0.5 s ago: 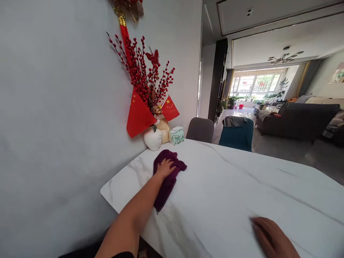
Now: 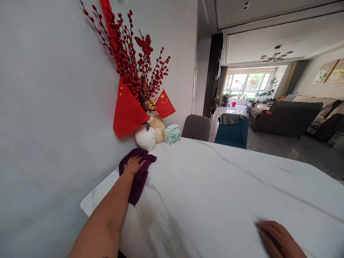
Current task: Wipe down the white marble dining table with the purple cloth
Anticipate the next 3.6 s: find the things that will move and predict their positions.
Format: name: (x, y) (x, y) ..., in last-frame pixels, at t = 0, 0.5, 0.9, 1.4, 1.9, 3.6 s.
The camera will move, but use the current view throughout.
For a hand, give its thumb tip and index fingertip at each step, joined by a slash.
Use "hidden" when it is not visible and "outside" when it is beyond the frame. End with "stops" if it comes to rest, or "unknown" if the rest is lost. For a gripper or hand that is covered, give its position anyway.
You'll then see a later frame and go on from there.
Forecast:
purple cloth: (137, 172) (109, 194) (112, 207) (205, 235) outside outside
left hand: (145, 160)/(142, 157) (118, 179)/(116, 175) (126, 199)/(124, 194) (233, 234)/(226, 217) outside (128, 232)/(131, 232)

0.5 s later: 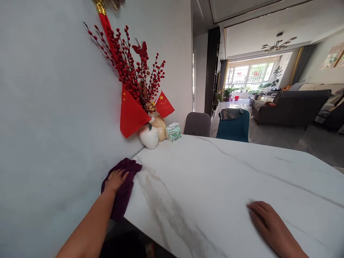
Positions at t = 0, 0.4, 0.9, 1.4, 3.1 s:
purple cloth: (121, 185) (125, 194) (202, 213) (271, 240) (268, 243)
left hand: (128, 173)/(126, 170) (136, 188)/(133, 184) (225, 211)/(220, 199) outside/(300, 238) (139, 214)/(142, 214)
right hand: (251, 212)/(246, 207) (252, 219)/(243, 215) (268, 225)/(255, 214) (276, 218)/(266, 203) unknown

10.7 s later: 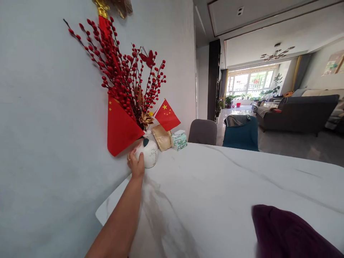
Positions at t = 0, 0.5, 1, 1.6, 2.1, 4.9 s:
purple cloth: (288, 235) hidden hidden (139, 213) (183, 194) (211, 210)
left hand: (141, 153)/(137, 149) (114, 195)/(113, 188) (112, 195)/(112, 188) (115, 195)/(115, 189) (118, 195)/(115, 191) unknown

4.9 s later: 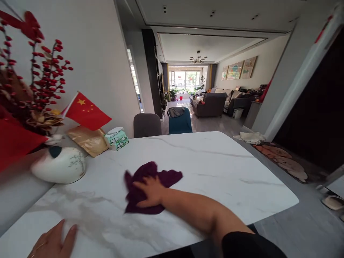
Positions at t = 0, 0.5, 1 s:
purple cloth: (149, 188) (165, 204) (280, 186)
right hand: (136, 211)/(134, 184) (168, 216)/(159, 208) (277, 187)/(267, 176)

